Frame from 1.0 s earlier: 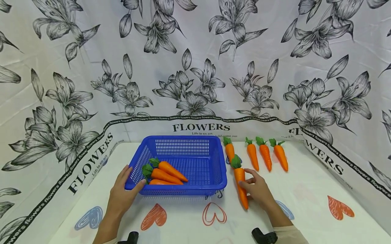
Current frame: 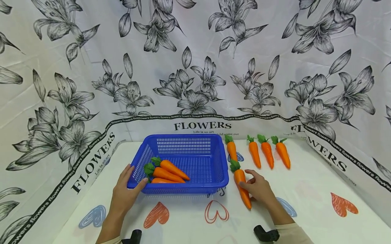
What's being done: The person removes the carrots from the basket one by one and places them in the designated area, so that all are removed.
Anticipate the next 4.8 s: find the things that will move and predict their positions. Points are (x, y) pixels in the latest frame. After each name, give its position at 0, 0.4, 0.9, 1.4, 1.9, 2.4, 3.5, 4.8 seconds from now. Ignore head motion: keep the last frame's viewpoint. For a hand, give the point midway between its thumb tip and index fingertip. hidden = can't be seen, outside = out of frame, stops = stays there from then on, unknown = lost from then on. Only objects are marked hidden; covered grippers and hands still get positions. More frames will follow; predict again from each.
orange toy carrot with green leaves: (241, 185) (241, 186) (234, 183) stops
right hand: (238, 178) (239, 178) (244, 167) (249, 157) (247, 143) (233, 122) (184, 117) (157, 150)

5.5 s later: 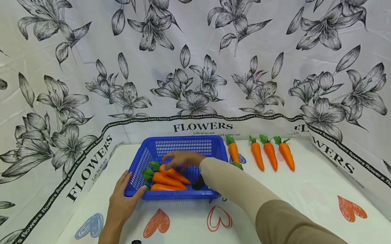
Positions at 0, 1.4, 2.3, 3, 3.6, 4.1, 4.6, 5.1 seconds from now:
orange toy carrot with green leaves: (172, 173) (172, 169) (169, 155) (169, 154) (175, 153) (184, 156) (196, 157) (210, 155)
right hand: (158, 167) (160, 167) (159, 149) (159, 146) (166, 144) (175, 144) (188, 143) (204, 141)

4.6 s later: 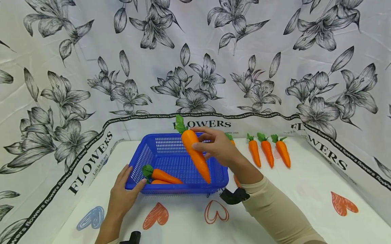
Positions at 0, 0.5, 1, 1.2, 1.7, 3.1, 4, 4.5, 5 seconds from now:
orange toy carrot with green leaves: (194, 151) (208, 150) (225, 150) (231, 150) (246, 151) (268, 154) (271, 165) (270, 173) (268, 179)
right hand: (187, 138) (202, 136) (220, 137) (226, 138) (241, 138) (264, 142) (268, 154) (267, 163) (265, 168)

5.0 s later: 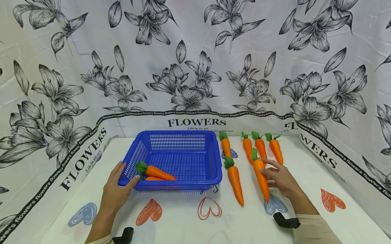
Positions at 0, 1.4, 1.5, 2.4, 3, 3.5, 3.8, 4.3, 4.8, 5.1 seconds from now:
orange toy carrot with green leaves: (261, 176) (261, 184) (261, 184) (260, 185) (255, 185) stops
right hand: (258, 166) (255, 172) (255, 172) (257, 171) (264, 163) (267, 159) (266, 158) (268, 153) (255, 139) (244, 135)

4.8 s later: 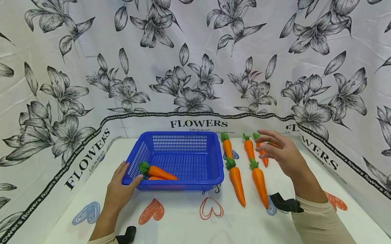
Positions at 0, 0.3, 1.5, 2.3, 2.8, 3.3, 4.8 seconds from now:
right hand: (257, 139) (246, 135) (200, 129) (180, 132) (172, 136) (163, 142) (151, 169)

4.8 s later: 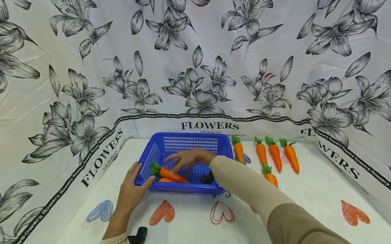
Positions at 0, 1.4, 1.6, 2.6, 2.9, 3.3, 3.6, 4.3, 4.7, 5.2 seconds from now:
orange toy carrot with green leaves: (170, 174) (175, 170) (174, 163) (180, 147) (182, 146) (186, 146) (190, 146) (202, 149) (208, 152) (218, 155)
right hand: (163, 170) (168, 169) (167, 162) (175, 144) (178, 142) (182, 141) (186, 141) (199, 143) (206, 146) (216, 148)

